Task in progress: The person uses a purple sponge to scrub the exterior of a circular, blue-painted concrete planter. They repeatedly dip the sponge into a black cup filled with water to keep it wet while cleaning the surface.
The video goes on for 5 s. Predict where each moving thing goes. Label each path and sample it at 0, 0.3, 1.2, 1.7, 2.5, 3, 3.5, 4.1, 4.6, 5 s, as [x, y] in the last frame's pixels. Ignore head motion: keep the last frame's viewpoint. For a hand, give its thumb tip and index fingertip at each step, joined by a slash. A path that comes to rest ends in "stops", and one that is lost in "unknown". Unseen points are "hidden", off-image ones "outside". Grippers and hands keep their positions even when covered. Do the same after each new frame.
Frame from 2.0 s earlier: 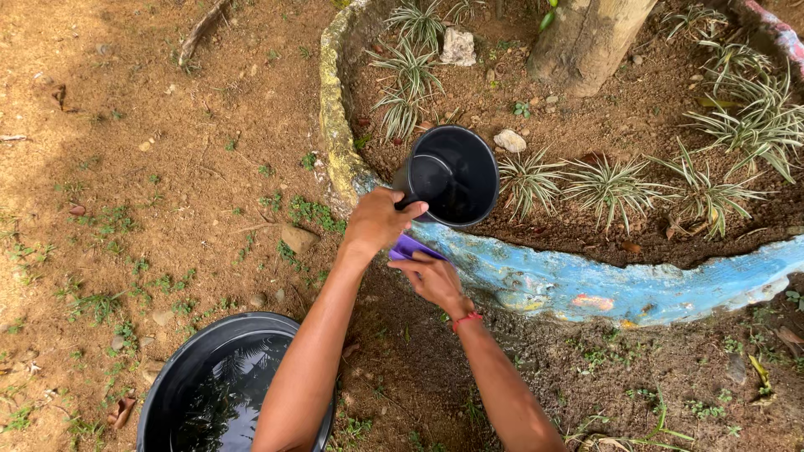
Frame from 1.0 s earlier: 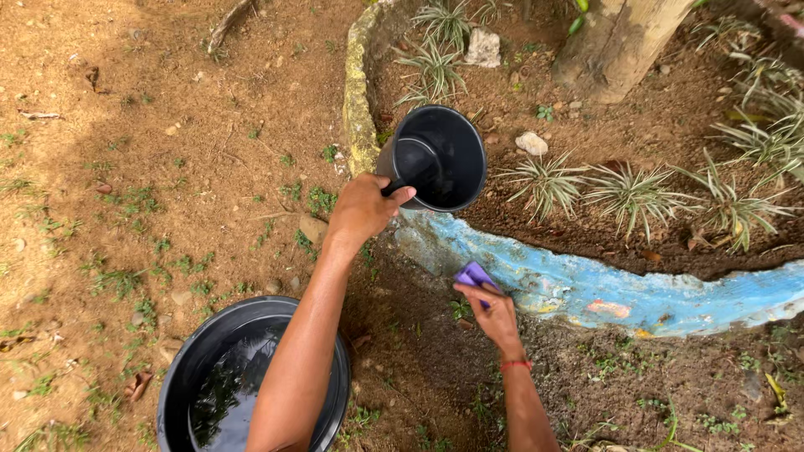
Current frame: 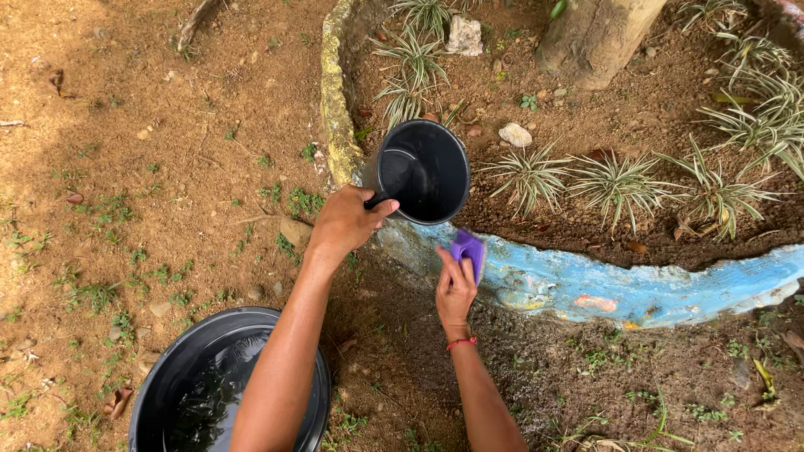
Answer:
black plastic cup with handle: [418, 173] [417, 176] [494, 193] [531, 214] [418, 177] [416, 178] [426, 185] [439, 198] [495, 199] [498, 191]
purple scrub brush: [469, 257] [480, 285] [490, 301] [482, 289] [483, 297] [430, 266] [434, 278] [454, 293] [471, 299] [511, 322]
left hand: [398, 207]/[379, 225] [396, 211]/[379, 225] [485, 225]/[464, 222] [509, 242]/[486, 234] [408, 205]/[383, 201] [406, 207]/[383, 208] [415, 214]/[392, 209] [425, 227]/[406, 220] [475, 228]/[454, 211] [475, 222]/[450, 218]
right hand: [452, 265]/[443, 251] [463, 291]/[454, 278] [472, 308]/[461, 294] [459, 295]/[454, 285] [465, 310]/[452, 299] [413, 282]/[395, 274] [430, 304]/[413, 300] [441, 310]/[426, 307] [457, 318]/[442, 311] [492, 326]/[479, 318]

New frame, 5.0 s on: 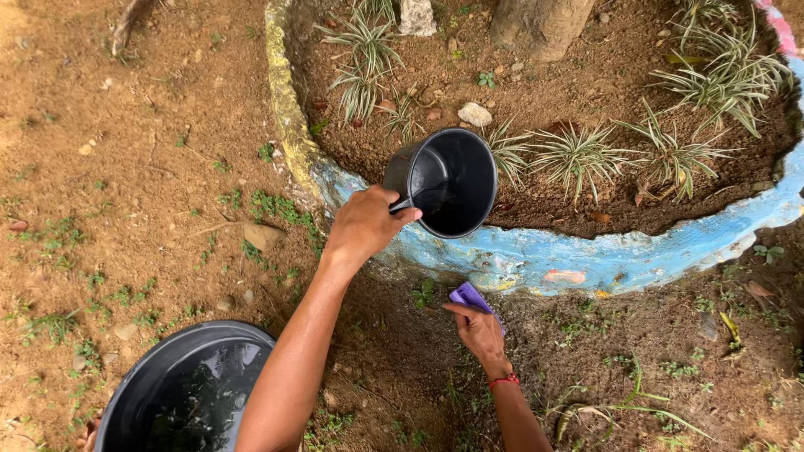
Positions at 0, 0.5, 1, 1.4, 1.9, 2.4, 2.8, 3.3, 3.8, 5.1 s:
black plastic cup with handle: [442, 182] [435, 187] [426, 185] [419, 182] [381, 189] [351, 185] [341, 167] [299, 160] [265, 154] [272, 108]
purple scrub brush: [477, 306] [478, 302] [470, 291] [449, 282] [445, 290] [411, 268] [355, 228] [335, 217] [388, 233] [356, 185]
left hand: [421, 217]/[398, 215] [415, 221]/[392, 218] [405, 220]/[384, 219] [404, 213]/[375, 200] [371, 220]/[340, 204] [345, 220]/[317, 214] [336, 202]/[307, 197] [297, 197]/[279, 202] [274, 191]/[251, 202] [287, 151]/[294, 166]
right hand: [460, 313]/[446, 306] [470, 318]/[455, 313] [468, 312]/[452, 305] [442, 299]/[422, 297] [430, 294]/[414, 292] [399, 280]/[381, 271] [353, 247]/[334, 234] [328, 234]/[309, 220] [385, 214]/[385, 204] [352, 177]/[346, 160]

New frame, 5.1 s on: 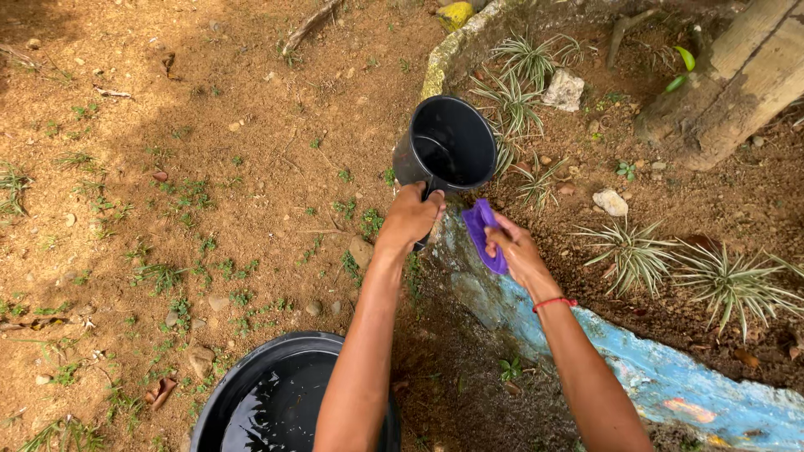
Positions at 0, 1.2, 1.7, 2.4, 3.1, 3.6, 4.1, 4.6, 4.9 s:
black plastic cup with handle: [446, 147] [388, 138] [387, 131] [392, 139] [411, 144] [472, 158] [483, 164] [488, 160] [479, 164]
purple scrub brush: [486, 236] [494, 236] [444, 164] [450, 180] [454, 198] [484, 234] [541, 290] [492, 304] [557, 336]
left hand: [446, 190]/[443, 204] [392, 183]/[386, 187] [396, 174]/[375, 168] [402, 183]/[385, 181] [420, 194]/[405, 186] [469, 217]/[450, 187] [478, 214]/[463, 207] [481, 209]/[466, 201] [471, 212]/[455, 198]
right hand: [487, 228]/[483, 209] [491, 222]/[487, 203] [442, 159]/[435, 145] [450, 165]/[445, 149] [457, 181]/[451, 171] [477, 215]/[477, 214] [535, 277]/[525, 257] [491, 296]/[504, 276] [565, 319]/[567, 307]

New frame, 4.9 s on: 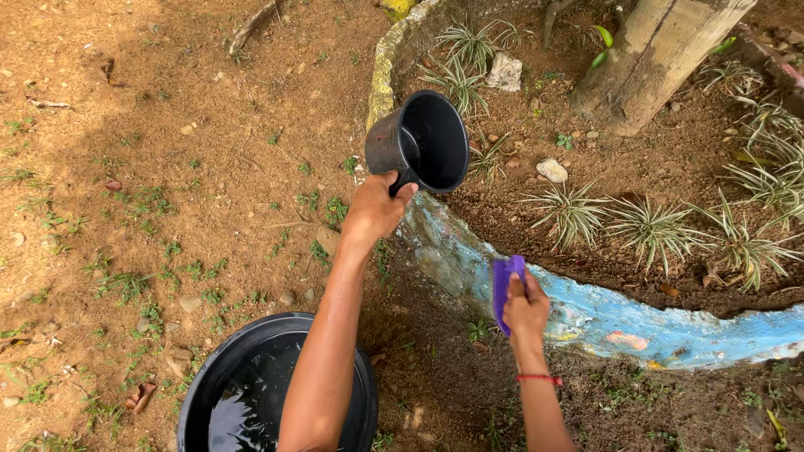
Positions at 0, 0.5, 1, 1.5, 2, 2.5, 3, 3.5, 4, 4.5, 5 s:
black plastic cup with handle: [418, 142] [404, 135] [410, 149] [425, 141] [404, 138] [390, 136] [399, 137] [401, 138] [394, 130] [429, 125] [416, 109]
purple scrub brush: [507, 294] [410, 221] [465, 238] [455, 217] [457, 195] [460, 204] [448, 211] [527, 267] [429, 197] [450, 206] [452, 188]
left hand: [415, 185]/[402, 175] [403, 181]/[388, 174] [410, 197]/[395, 186] [428, 193]/[411, 165] [411, 185]/[396, 176] [398, 183]/[385, 180] [407, 183]/[390, 174] [407, 181]/[384, 166] [398, 185]/[381, 163] [432, 181]/[413, 153] [420, 174]/[401, 161]
right hand: [512, 277]/[514, 267] [405, 205]/[410, 190] [466, 225]/[467, 213] [453, 200]/[451, 194] [453, 182]/[453, 171] [459, 186]/[459, 176] [446, 193]/[448, 184] [532, 250]/[533, 237] [424, 178]/[418, 172] [436, 184]/[442, 195] [450, 172]/[447, 166]

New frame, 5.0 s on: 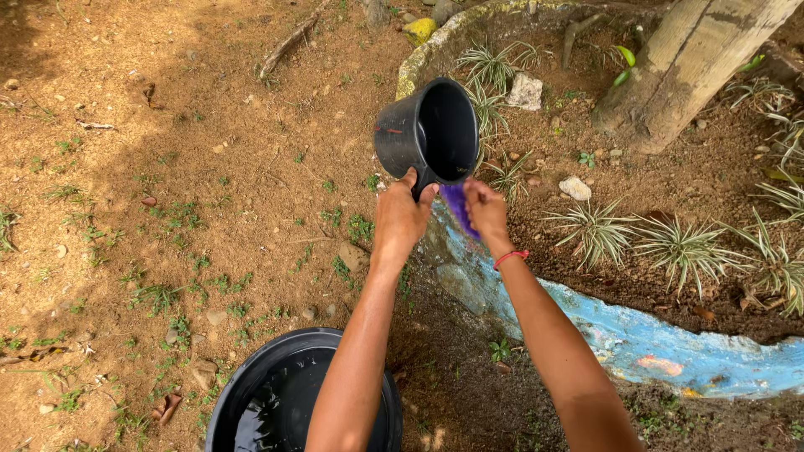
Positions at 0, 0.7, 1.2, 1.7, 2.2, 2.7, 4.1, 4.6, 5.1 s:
black plastic cup with handle: [427, 133] [455, 161] [493, 149] [442, 143] [412, 174] [438, 209] [414, 303] [446, 199] [435, 155]
purple scrub brush: [461, 208] [557, 291] [462, 206] [467, 218] [431, 253] [487, 220] [509, 220] [466, 224] [441, 204]
left hand: [431, 194]/[413, 182] [452, 210]/[434, 187] [465, 214]/[463, 178] [445, 203]/[426, 180] [410, 210]/[391, 220] [409, 237]/[379, 249] [386, 328]/[365, 349] [448, 191]/[429, 196] [428, 147]/[417, 158]
right hand: [459, 194]/[457, 187] [550, 282]/[553, 261] [460, 197]/[467, 194] [466, 228]/[460, 213] [425, 246]/[419, 221] [481, 203]/[470, 191] [510, 208]/[497, 195] [466, 211]/[453, 188] [438, 183]/[432, 181]

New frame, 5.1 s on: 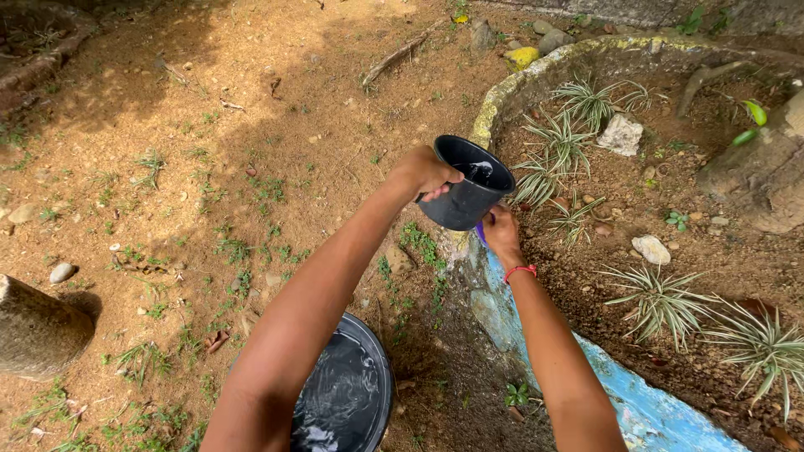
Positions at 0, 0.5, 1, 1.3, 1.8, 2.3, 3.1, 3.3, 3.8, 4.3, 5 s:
black plastic cup with handle: [464, 183] [432, 199] [414, 210] [413, 213] [426, 220] [423, 218] [407, 208] [411, 209] [423, 218] [423, 216] [432, 188]
purple scrub brush: [484, 232] [525, 330] [476, 242] [526, 319] [486, 257] [503, 245] [481, 231] [493, 280] [492, 281] [508, 276] [486, 236]
left hand: [459, 174]/[445, 183] [412, 202]/[403, 223] [393, 223]/[386, 245] [394, 224]/[387, 242] [407, 233]/[404, 244] [405, 228]/[394, 249] [391, 223]/[381, 247] [394, 225]/[383, 246] [406, 234]/[392, 252] [406, 234]/[397, 249] [439, 218]/[425, 216]
right hand: [485, 211]/[480, 207] [511, 345]/[497, 329] [449, 247]/[454, 240] [511, 328]/[499, 303] [478, 271]/[490, 236] [510, 246]/[514, 229] [483, 251]/[466, 222] [503, 300]/[477, 268] [494, 305]/[477, 268] [499, 296]/[517, 258] [478, 250]/[490, 214]

